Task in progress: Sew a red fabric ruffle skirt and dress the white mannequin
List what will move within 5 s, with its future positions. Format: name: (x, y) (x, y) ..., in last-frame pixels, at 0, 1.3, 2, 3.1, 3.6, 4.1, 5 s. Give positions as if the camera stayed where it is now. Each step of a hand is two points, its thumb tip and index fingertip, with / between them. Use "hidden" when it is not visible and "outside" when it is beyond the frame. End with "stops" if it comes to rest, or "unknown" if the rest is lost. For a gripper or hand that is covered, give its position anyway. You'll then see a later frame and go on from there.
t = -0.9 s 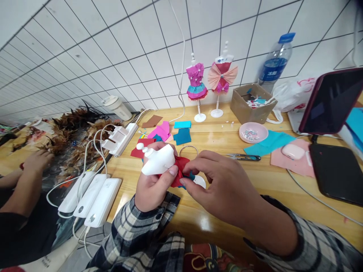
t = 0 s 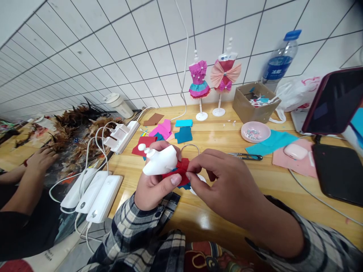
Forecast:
white mannequin with red and teal ruffle skirt: (173, 167) (185, 172) (189, 165) (190, 162) (189, 163) (191, 175) (178, 177)
left hand: (181, 176)/(171, 150) (191, 185)/(188, 152) (190, 184)/(193, 149) (180, 170)/(178, 168) (183, 167)/(179, 165) (186, 176)/(177, 153) (188, 185)/(186, 161)
right hand: (192, 173)/(191, 175) (197, 164)/(192, 164) (196, 164)/(194, 154) (200, 164)/(196, 159) (196, 166)/(192, 157) (199, 172)/(193, 167) (189, 175)/(186, 171)

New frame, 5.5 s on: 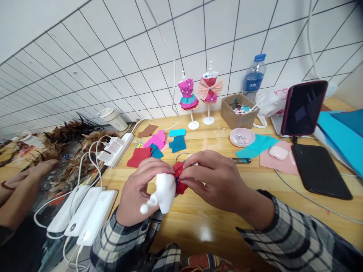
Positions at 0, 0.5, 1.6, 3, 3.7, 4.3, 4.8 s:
white mannequin with red and teal ruffle skirt: (172, 185) (169, 182) (186, 191) (184, 194) (185, 196) (186, 197) (186, 201)
left hand: (176, 189)/(175, 176) (163, 181)/(165, 179) (184, 197)/(188, 193) (183, 199)/(184, 194) (184, 200)/(186, 194) (184, 204)/(187, 197) (183, 210)/(190, 202)
right hand: (184, 179)/(182, 181) (257, 185)/(253, 180) (201, 186)/(195, 191) (196, 196)/(188, 194) (197, 196)/(194, 194) (200, 193)/(192, 198) (195, 195)/(194, 198)

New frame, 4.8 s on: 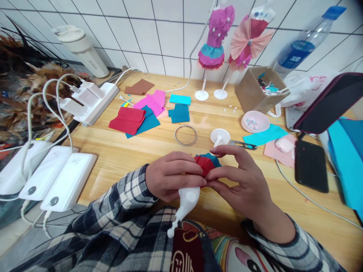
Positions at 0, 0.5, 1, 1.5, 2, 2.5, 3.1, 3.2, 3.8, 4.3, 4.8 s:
white mannequin with red and teal ruffle skirt: (197, 181) (196, 184) (195, 188) (180, 138) (189, 140) (191, 137) (188, 147) (189, 148) (187, 147) stops
left hand: (194, 192)/(204, 185) (196, 194)/(202, 186) (195, 197)/(201, 187) (195, 156)/(184, 124) (223, 165)/(202, 93) (210, 144)/(199, 101) (202, 195)/(209, 108) (206, 196)/(212, 109) (205, 148)/(199, 126) (203, 147)/(197, 128) (190, 168)/(190, 102)
right hand: (209, 177)/(208, 180) (210, 177)/(221, 164) (213, 176)/(216, 176) (217, 157)/(211, 128) (203, 171)/(189, 173) (203, 175)/(188, 180) (211, 191)/(192, 204) (212, 192)/(192, 206) (211, 188)/(191, 200) (211, 186)/(191, 198) (212, 185)/(192, 196)

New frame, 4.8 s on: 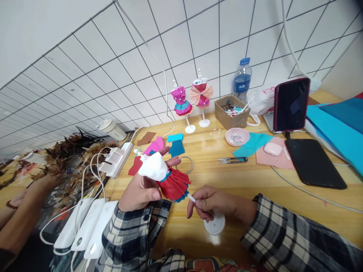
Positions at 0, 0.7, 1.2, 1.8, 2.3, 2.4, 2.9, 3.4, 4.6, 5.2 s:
white mannequin with red and teal ruffle skirt: (168, 178) (165, 184) (170, 170) (167, 173) (175, 163) (173, 165) (170, 169) (169, 170) (171, 183) (169, 182)
left hand: (159, 193)/(166, 150) (168, 183)/(166, 164) (171, 166)/(165, 153) (169, 176)/(164, 160) (164, 177)/(168, 143) (167, 176)/(169, 143) (170, 165)/(165, 145) (175, 173)/(164, 156) (174, 183)/(173, 175) (173, 183)/(168, 174)
right hand: (196, 205)/(190, 220) (195, 209)/(188, 223) (195, 187)/(192, 192) (195, 193)/(193, 197) (195, 189)/(192, 195) (194, 189)/(192, 195) (195, 189)/(192, 193) (197, 186)/(194, 189) (194, 188)/(196, 189) (190, 197)/(191, 188)

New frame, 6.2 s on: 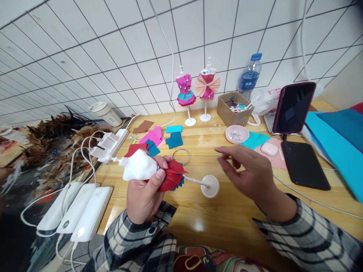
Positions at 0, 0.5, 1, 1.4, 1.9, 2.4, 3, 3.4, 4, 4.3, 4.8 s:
white mannequin with red and teal ruffle skirt: (162, 172) (160, 180) (163, 181) (172, 179) (177, 178) (179, 187) (180, 186) (179, 188) stops
left hand: (164, 172)/(153, 158) (160, 176)/(157, 165) (167, 176)/(167, 173) (175, 173)/(175, 170) (179, 173)/(182, 167) (180, 182)/(177, 168) (185, 195)/(179, 166) (186, 195)/(179, 167) (186, 194)/(180, 170) (186, 195)/(179, 167) (186, 196)/(179, 167)
right hand: (221, 164)/(216, 157) (225, 174)/(224, 173) (229, 169)/(227, 172) (236, 164)/(233, 165) (230, 170)/(229, 172) (197, 201)/(198, 205) (202, 202)/(200, 206) (200, 197)/(198, 199) (204, 200)/(200, 199) (202, 196)/(199, 196) (202, 196)/(207, 200)

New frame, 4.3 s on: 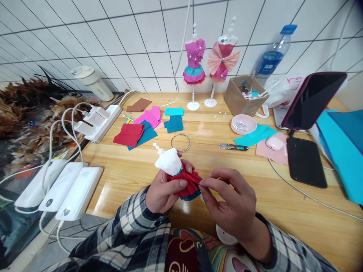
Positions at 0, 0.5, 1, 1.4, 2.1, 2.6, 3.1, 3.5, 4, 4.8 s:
left hand: (188, 184)/(181, 152) (189, 185)/(181, 152) (188, 182)/(182, 157) (188, 184)/(181, 155) (191, 185)/(183, 159) (189, 183)/(181, 153) (191, 184)/(183, 153) (191, 183)/(181, 155) (190, 185)/(182, 153) (191, 185)/(182, 159)
right hand: (204, 185)/(202, 185) (205, 185)/(212, 191) (208, 188)/(207, 186) (204, 188)/(203, 189) (205, 185)/(211, 179) (204, 189)/(203, 187) (201, 187)/(199, 185) (206, 182)/(203, 182) (204, 191)/(199, 185) (200, 192)/(199, 184)

